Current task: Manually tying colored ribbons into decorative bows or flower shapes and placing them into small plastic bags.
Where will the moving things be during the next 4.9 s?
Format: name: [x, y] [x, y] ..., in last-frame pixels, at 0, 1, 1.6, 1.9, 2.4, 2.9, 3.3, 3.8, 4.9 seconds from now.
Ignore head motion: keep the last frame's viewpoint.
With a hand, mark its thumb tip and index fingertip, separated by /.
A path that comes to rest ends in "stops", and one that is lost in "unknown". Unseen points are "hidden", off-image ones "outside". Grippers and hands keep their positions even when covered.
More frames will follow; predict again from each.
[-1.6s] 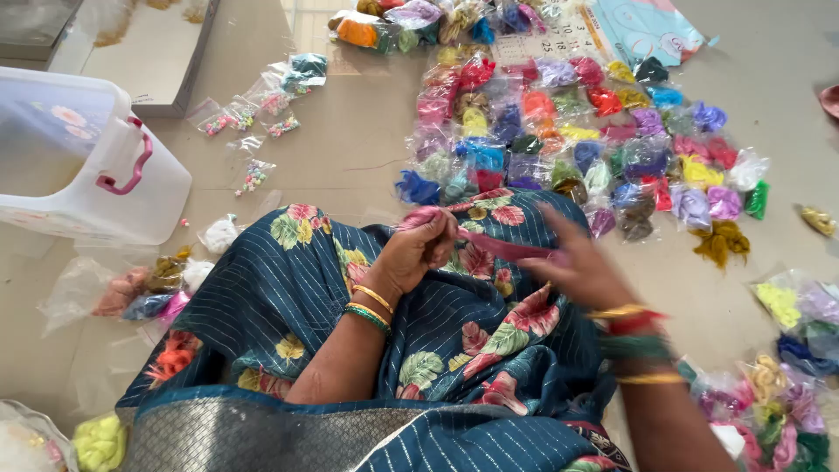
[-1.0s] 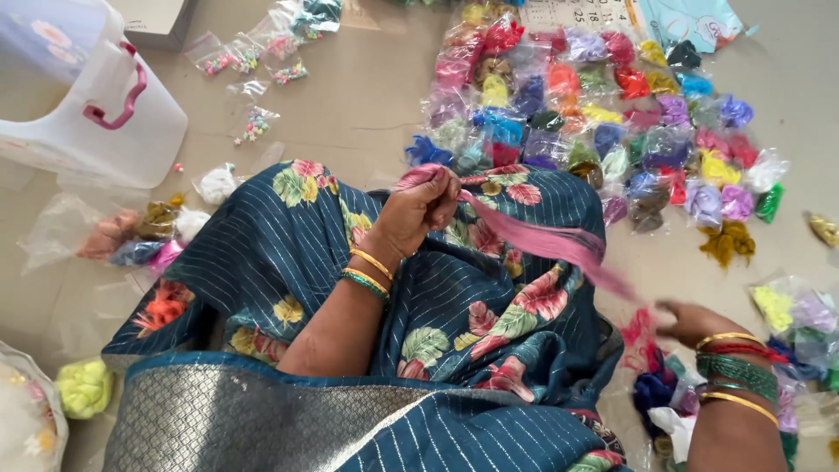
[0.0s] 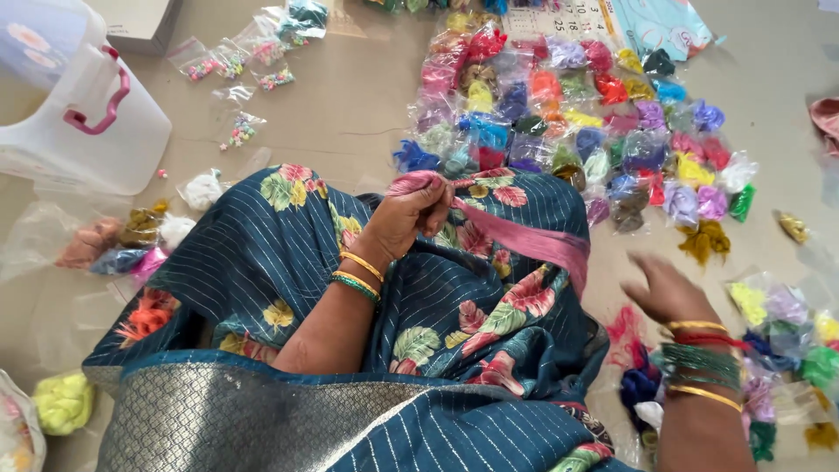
pink thread skein: [518, 235] [503, 228] [517, 240] [499, 228] [523, 219] [480, 215] [512, 205] [481, 220] [542, 241]
left hand: [441, 179]/[446, 202] [451, 182]/[457, 203] [443, 177]/[446, 200] [446, 181]/[451, 202] [434, 172]/[440, 192] [447, 175]/[451, 194] [425, 162]/[433, 183] [448, 177]/[452, 199] [440, 179]/[444, 198]
right hand: [626, 287]/[634, 253] [537, 240]/[564, 187] [631, 300]/[634, 285] [527, 252]/[552, 194] [638, 261]/[632, 240] [474, 233]/[483, 170] [619, 246]/[618, 224] [500, 229]/[518, 161] [454, 226]/[445, 197]

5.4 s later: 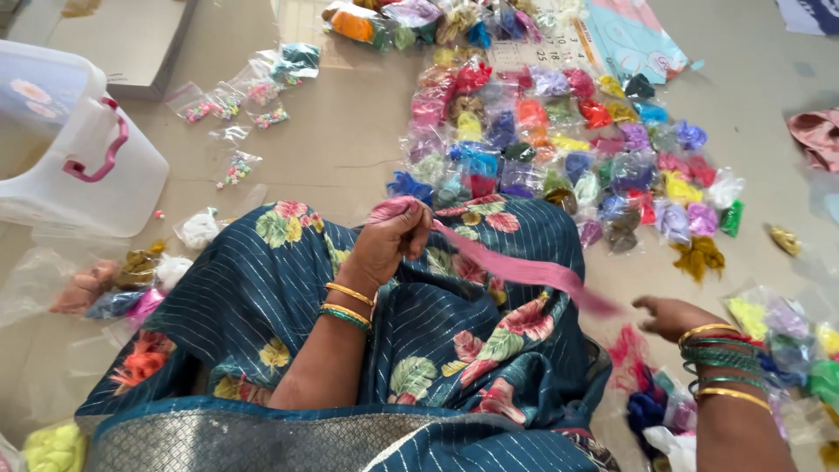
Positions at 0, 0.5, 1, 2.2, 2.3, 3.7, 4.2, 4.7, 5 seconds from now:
pink thread skein: [505, 265] [537, 275] [508, 274] [469, 261] [537, 285] [510, 274] [530, 280] [486, 266] [488, 264]
left hand: [417, 203]/[426, 223] [425, 214]/[432, 236] [430, 219]/[436, 240] [443, 231]/[448, 251] [444, 234]/[448, 253] [423, 212]/[431, 229] [415, 213]/[425, 233] [398, 219]/[403, 235] [362, 269]/[340, 261]
right hand: [643, 313]/[631, 303] [460, 253]/[447, 220] [627, 359]/[630, 330] [489, 278]/[499, 226] [453, 281]/[451, 224] [625, 334]/[624, 314] [438, 271]/[442, 215] [595, 298]/[588, 309] [605, 301]/[600, 301]

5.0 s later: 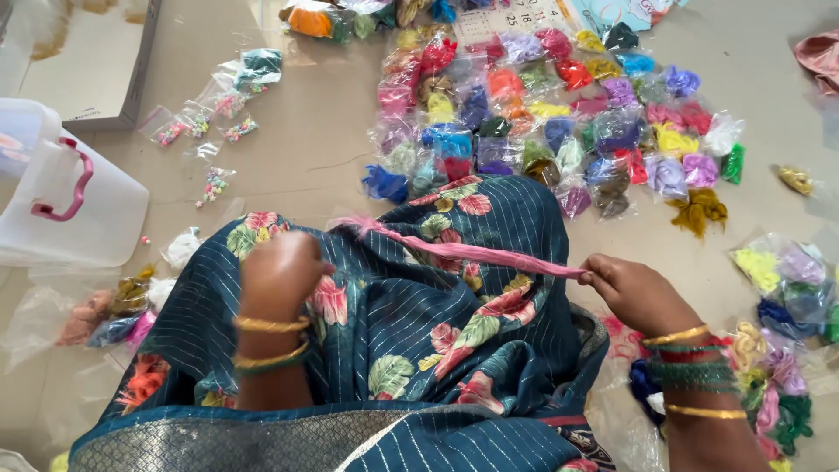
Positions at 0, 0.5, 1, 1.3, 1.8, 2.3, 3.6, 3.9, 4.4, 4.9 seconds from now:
pink thread skein: [465, 252] [526, 270] [499, 260] [483, 231] [475, 238] [478, 231] [490, 258] [488, 257] [551, 248] [498, 276]
left hand: [335, 272]/[315, 267] [521, 278]/[517, 292] [503, 259]/[517, 261] [485, 244]/[496, 256] [480, 251]/[487, 258] [489, 249]/[479, 217] [483, 251]/[488, 258] [480, 245]/[487, 256] [473, 274]/[479, 259] [477, 293]/[460, 268]
right hand: [584, 275]/[582, 276] [575, 276]/[570, 265] [519, 255]/[520, 249] [489, 233]/[484, 220] [495, 262]/[490, 257] [500, 263]/[505, 262] [497, 256]/[495, 247] [489, 263]/[489, 249] [636, 226]/[635, 225] [550, 290]/[553, 246]

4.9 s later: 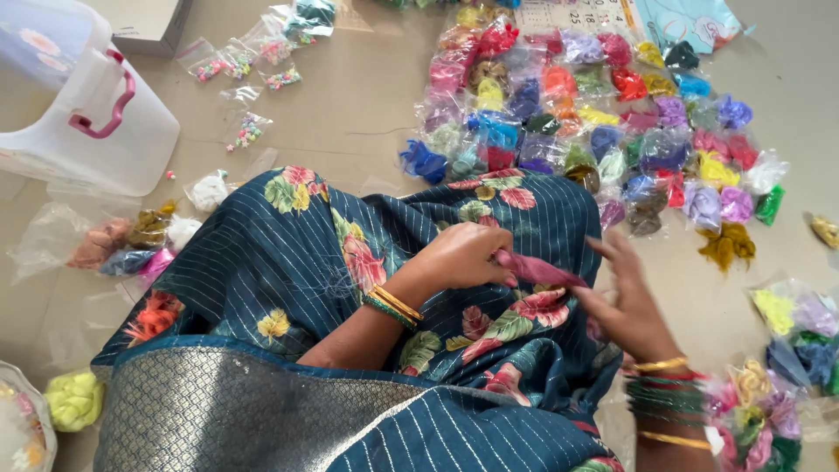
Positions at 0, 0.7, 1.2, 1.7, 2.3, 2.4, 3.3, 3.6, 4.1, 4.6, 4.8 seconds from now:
pink thread skein: [535, 270] [526, 234] [535, 262] [530, 274] [535, 268] [533, 254] [517, 249] [515, 252] [513, 257] [518, 250] [522, 245]
left hand: [513, 284]/[498, 256] [511, 227]/[521, 239] [533, 276]/[525, 292] [535, 280]/[535, 289] [529, 254]/[539, 245] [522, 251]/[527, 238] [518, 245]/[522, 245] [517, 237]/[522, 235] [512, 235]/[514, 227] [521, 237]/[523, 223] [521, 240]/[521, 225]
right hand: [585, 293]/[596, 249] [568, 281]/[561, 260] [549, 245]/[536, 234] [539, 257]/[527, 253] [548, 254]/[544, 230] [544, 250]/[561, 228] [518, 258]/[523, 250] [535, 252]/[533, 263] [538, 254]/[531, 254] [530, 256]/[535, 242] [556, 250]/[556, 241]

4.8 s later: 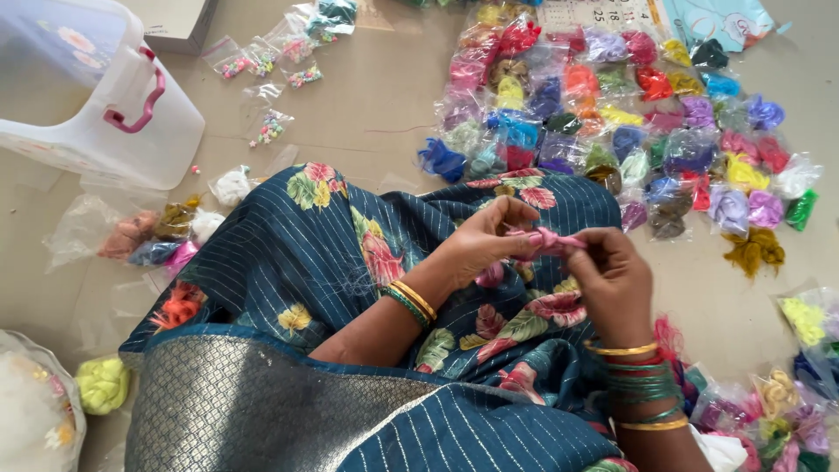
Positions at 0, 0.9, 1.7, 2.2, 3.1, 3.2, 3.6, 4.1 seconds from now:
pink thread skein: [537, 244] [545, 261] [557, 251] hidden hidden hidden hidden [621, 283]
small clear plastic bag: hidden hidden [649, 435] [649, 435] [671, 426] [668, 367] [594, 223] [560, 224]
left hand: [537, 239]/[537, 224] [539, 261]/[529, 265] [540, 270]/[548, 262] [518, 226]/[530, 213] [533, 246]/[543, 231] [544, 253]/[548, 236] [578, 279]/[566, 249] [525, 213]/[520, 217]
right hand: [573, 249]/[573, 240] [562, 233]/[549, 233] [565, 243]/[551, 230] [715, 323]/[723, 348] [653, 415]/[642, 408] [661, 359]/[634, 339] [588, 275]/[573, 255] [623, 244]/[639, 217]

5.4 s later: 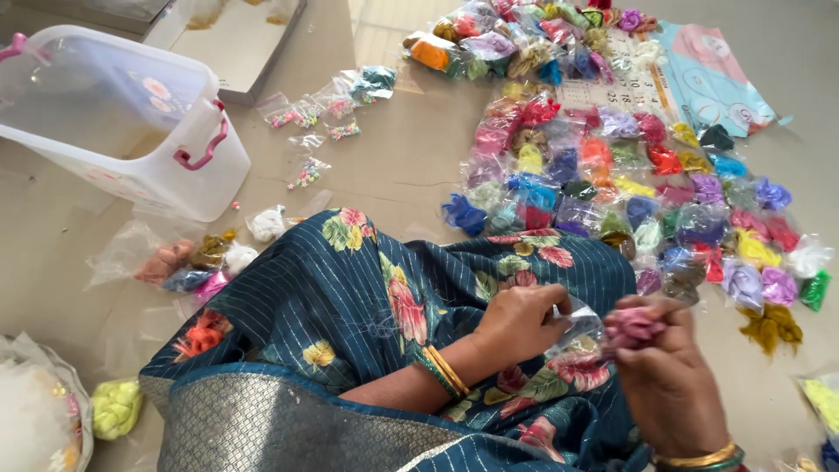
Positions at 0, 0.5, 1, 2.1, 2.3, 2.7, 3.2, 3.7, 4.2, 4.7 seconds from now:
pink thread skein: [632, 326] [557, 323] [554, 321] [541, 325] [542, 314] [537, 324] [544, 333] [530, 358] [529, 324] [532, 339]
small clear plastic bag: [577, 333] [554, 309] [536, 305] [515, 298] [535, 305] [536, 315] [547, 327] [549, 349] [554, 310] [579, 320]
left hand: [567, 325]/[564, 310] [552, 302]/[550, 294] [550, 305]/[546, 295] [551, 306]/[543, 301] [550, 300]/[546, 295] [546, 304]/[543, 304] [535, 364]/[552, 315] [537, 358]/[555, 330] [544, 309]/[534, 297] [546, 313]/[548, 310]
right hand: [636, 347]/[657, 309] [567, 335]/[566, 312] [560, 331]/[556, 308] [545, 331]/[539, 317] [552, 310]/[556, 293] [543, 334]/[540, 311] [574, 371]/[543, 359] [565, 388]/[551, 384] [590, 343]/[588, 340] [569, 322]/[568, 323]

